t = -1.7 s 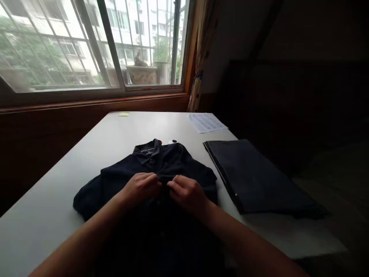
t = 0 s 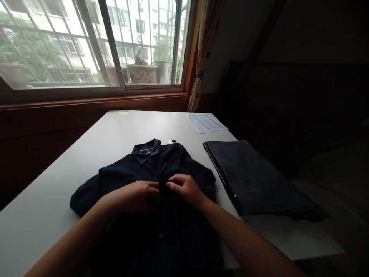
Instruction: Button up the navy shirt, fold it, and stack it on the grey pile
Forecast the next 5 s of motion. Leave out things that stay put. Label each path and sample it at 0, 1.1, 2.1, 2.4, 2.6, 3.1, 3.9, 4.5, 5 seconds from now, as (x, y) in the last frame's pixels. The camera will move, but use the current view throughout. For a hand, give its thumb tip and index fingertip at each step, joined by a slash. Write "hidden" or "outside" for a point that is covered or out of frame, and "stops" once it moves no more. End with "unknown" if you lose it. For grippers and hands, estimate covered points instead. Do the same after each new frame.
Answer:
left hand: (151, 207)/(158, 206) (155, 201)/(154, 204) (162, 189)/(158, 193) (163, 189)/(157, 193) (163, 189)/(157, 193) (161, 189)/(164, 186) unknown

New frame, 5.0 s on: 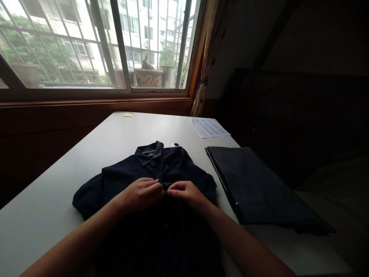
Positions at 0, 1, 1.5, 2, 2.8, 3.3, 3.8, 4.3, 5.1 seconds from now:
left hand: (163, 194)/(159, 197) (162, 194)/(156, 199) (162, 194)/(155, 199) (164, 192)/(164, 192) (164, 204)/(167, 204) (164, 202)/(161, 204) (165, 200)/(162, 203) (165, 200)/(162, 202) (164, 199)/(166, 196)

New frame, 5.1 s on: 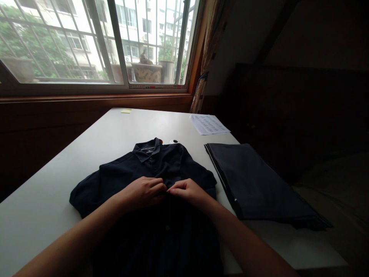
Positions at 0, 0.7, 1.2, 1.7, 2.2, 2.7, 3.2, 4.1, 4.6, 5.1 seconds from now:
navy button-up shirt: (160, 208) (160, 208) (160, 208) (159, 208) (159, 206) (160, 205) (160, 205) (159, 204) (155, 199) (155, 196)
left hand: (162, 196)/(164, 192) (162, 197)/(156, 200) (162, 191)/(165, 189) (163, 193)/(163, 194) (162, 191)/(162, 193) (162, 194)/(165, 194) (164, 198)/(166, 199) (150, 185)/(159, 175) (127, 172)/(128, 159) (112, 157)/(117, 154)
right hand: (170, 193)/(167, 194) (167, 195)/(166, 194) (167, 195)/(166, 194) (166, 197)/(166, 194) (167, 190)/(166, 193) (167, 190)/(167, 191) (169, 194)/(170, 194) (173, 186)/(171, 181) (182, 192)/(174, 178) (181, 180)/(176, 170)

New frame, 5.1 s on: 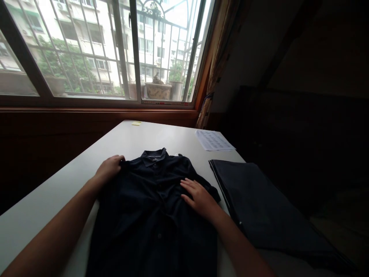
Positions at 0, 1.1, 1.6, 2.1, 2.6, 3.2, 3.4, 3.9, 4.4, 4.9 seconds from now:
navy button-up shirt: (157, 210) (152, 206) (151, 207) (151, 205) stops
left hand: (121, 166)/(125, 164) (150, 191)/(156, 179) (153, 181)/(156, 171) (153, 199)/(156, 192) (157, 196)/(163, 193) (160, 198)/(167, 193) (160, 198)/(165, 194) (158, 198)/(160, 199) (157, 196)/(160, 198) (158, 194)/(161, 194)
right hand: (184, 195)/(179, 184) (198, 179)/(190, 171) (152, 219)/(160, 211) (176, 200)/(178, 202) (178, 198)/(176, 194) (172, 200)/(172, 205) (171, 195)/(173, 204) (173, 195)/(171, 194) (166, 211)/(168, 201) (171, 205)/(162, 197)

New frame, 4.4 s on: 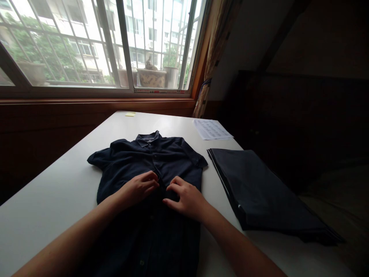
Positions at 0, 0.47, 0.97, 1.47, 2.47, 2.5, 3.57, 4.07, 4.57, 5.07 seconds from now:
left hand: (156, 188)/(159, 190) (157, 185)/(160, 186) (160, 191)/(163, 188) (160, 187)/(160, 188) (153, 179)/(153, 180) (153, 181)/(153, 182) (155, 188)/(151, 191) (156, 189)/(152, 192) (156, 189)/(155, 191) (155, 189)/(157, 185)
right hand: (165, 202)/(167, 192) (170, 196)/(161, 188) (173, 191)/(165, 189) (173, 190)/(165, 188) (160, 185)/(158, 185) (161, 185)/(159, 185) (162, 188)/(159, 188) (162, 187)/(160, 188) (161, 188)/(159, 189) (163, 185)/(159, 189)

